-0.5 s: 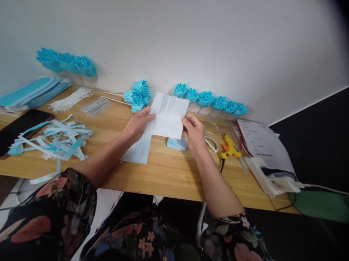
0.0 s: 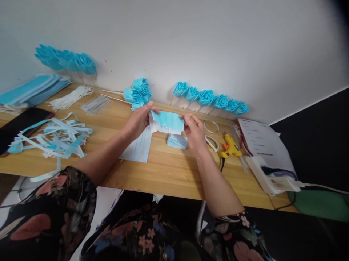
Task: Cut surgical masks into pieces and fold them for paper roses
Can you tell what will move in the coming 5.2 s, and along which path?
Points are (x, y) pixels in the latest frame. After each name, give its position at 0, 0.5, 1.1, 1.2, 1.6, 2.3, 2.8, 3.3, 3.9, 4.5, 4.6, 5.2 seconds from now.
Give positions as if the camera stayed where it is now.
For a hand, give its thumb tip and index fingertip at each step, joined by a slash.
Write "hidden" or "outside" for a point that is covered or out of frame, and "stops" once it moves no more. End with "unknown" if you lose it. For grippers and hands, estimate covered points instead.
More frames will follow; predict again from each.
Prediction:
blue and white mask piece: (167, 122) (166, 119) (163, 119) (163, 119) (162, 118) (163, 142) (164, 131) (167, 138) (173, 130) (176, 127) (177, 125) (178, 131)
left hand: (157, 104)/(157, 113) (157, 110)/(154, 102) (154, 107)/(153, 101) (154, 107)/(152, 99) (153, 106)/(145, 91) (168, 126)/(170, 106) (170, 122)/(169, 123) (172, 134)/(172, 135) (170, 133)/(167, 136) (170, 131)/(167, 136) (170, 130)/(165, 136) (172, 142)/(167, 143)
right hand: (184, 116)/(181, 119) (177, 118)/(180, 110) (173, 122)/(175, 126) (172, 122)/(176, 129) (169, 124)/(175, 129) (165, 127)/(166, 131) (173, 121)/(173, 121) (172, 122)/(173, 125) (182, 116)/(181, 121) (191, 113)/(189, 119) (194, 112)/(192, 118) (189, 114)/(188, 118)

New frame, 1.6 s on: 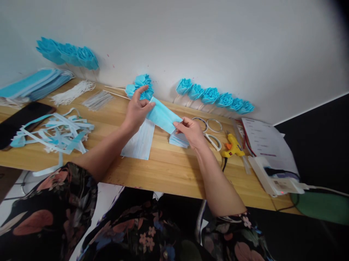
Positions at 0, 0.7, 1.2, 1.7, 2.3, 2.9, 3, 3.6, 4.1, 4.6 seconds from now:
blue and white mask piece: (164, 116) (165, 140) (167, 129) (169, 136) (175, 128) (179, 125) (180, 123) (181, 129) (168, 136) (168, 119)
left hand: (156, 103)/(148, 87) (171, 124)/(173, 104) (173, 120)/(172, 121) (174, 132)/(174, 133) (173, 131)/(169, 134) (172, 129)/(169, 134) (172, 128)/(167, 133) (174, 140)/(170, 141) (175, 125)/(173, 125) (164, 108)/(160, 112)
right hand: (172, 122)/(177, 128) (168, 125)/(169, 128) (176, 118)/(176, 119) (175, 120)/(176, 123) (186, 114)/(184, 119) (194, 111)/(193, 117) (197, 110)/(195, 116) (193, 112)/(191, 116) (176, 121)/(175, 125) (164, 127)/(168, 131)

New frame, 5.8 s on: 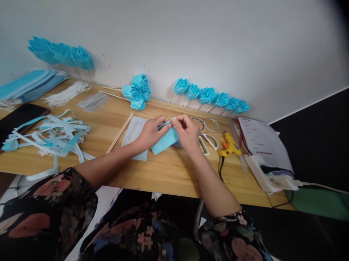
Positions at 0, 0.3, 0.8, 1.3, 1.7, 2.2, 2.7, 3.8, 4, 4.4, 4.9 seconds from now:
blue and white mask piece: (165, 138) (165, 138) (165, 139) (165, 139) (176, 128) (180, 124) (181, 123) (182, 123) (182, 124) (181, 124) (168, 135)
left hand: (170, 125)/(169, 128) (172, 124)/(167, 130) (173, 126)/(169, 131) (174, 127)/(168, 131) (172, 125)/(166, 129) (172, 121)/(163, 124) (172, 121)/(164, 122) (171, 120)/(164, 123) (170, 121)/(164, 125) (170, 121)/(163, 126) (173, 129)/(168, 129)
right hand: (172, 120)/(174, 125) (173, 120)/(174, 124) (173, 120)/(174, 125) (173, 121)/(175, 126) (191, 112)/(191, 118) (199, 109)/(197, 116) (200, 108)/(199, 116) (202, 108)/(198, 115) (202, 108)/(197, 115) (199, 109)/(196, 116) (172, 124)/(170, 126)

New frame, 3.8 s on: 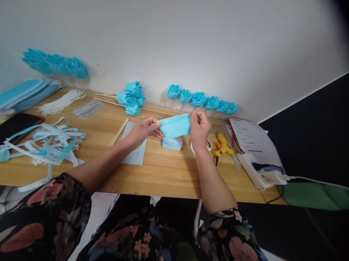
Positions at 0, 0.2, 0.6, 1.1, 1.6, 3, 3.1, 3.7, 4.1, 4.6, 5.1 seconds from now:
blue and white mask piece: (175, 126) (175, 127) (174, 127) (162, 138) (159, 125) (158, 132) (159, 132) (160, 142) (160, 141) (169, 128) (171, 125)
left hand: (165, 123)/(158, 127) (163, 125)/(158, 128) (164, 124)/(157, 130) (167, 132)/(162, 132) (158, 116)/(159, 119) (157, 120)/(156, 125) (158, 120)/(157, 125) (166, 130)/(162, 135) (167, 130)/(162, 136) (164, 124)/(158, 129) (161, 122)/(156, 123)
right hand: (193, 112)/(190, 118) (193, 111)/(189, 118) (190, 112)/(188, 119) (165, 127)/(163, 129) (158, 129)/(162, 133) (163, 123)/(166, 131) (164, 123)/(167, 131) (165, 125)/(166, 130) (166, 124)/(167, 129) (184, 114)/(183, 120) (188, 113)/(186, 119)

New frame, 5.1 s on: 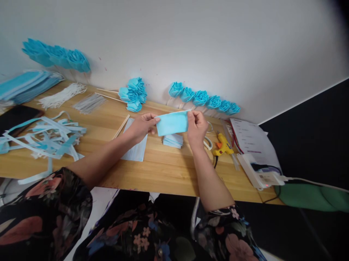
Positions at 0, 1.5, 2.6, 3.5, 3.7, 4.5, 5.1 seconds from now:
blue and white mask piece: (172, 123) (174, 123) (173, 124) (163, 123) (159, 119) (160, 131) (159, 138)
left hand: (163, 119)/(158, 120) (165, 121)/(159, 121) (164, 123)/(160, 123) (160, 113)/(157, 117) (156, 108)/(155, 112) (164, 119)/(162, 122) (166, 127)/(163, 130)
right hand: (190, 111)/(188, 117) (190, 112)/(187, 117) (189, 112)/(186, 117) (160, 127)/(161, 127) (158, 131)/(161, 134) (178, 115)/(172, 120) (166, 122)/(169, 128)

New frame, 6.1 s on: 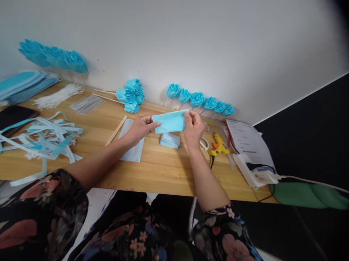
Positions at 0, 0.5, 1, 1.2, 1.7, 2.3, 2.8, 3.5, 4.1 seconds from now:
blue and white mask piece: (170, 122) (170, 122) (167, 125) (160, 132) (167, 125) (172, 123) stops
left hand: (162, 123)/(155, 127) (163, 125)/(155, 126) (160, 118)/(160, 112) (163, 125)/(162, 122) (157, 125)/(155, 126) (160, 123)/(154, 124) (162, 121)/(157, 122) (162, 120)/(156, 125) (162, 121)/(156, 126)
right hand: (186, 112)/(185, 115) (187, 112)/(185, 118) (180, 115)/(179, 118) (166, 123)/(166, 124) (182, 114)/(181, 117) (189, 112)/(187, 117) stops

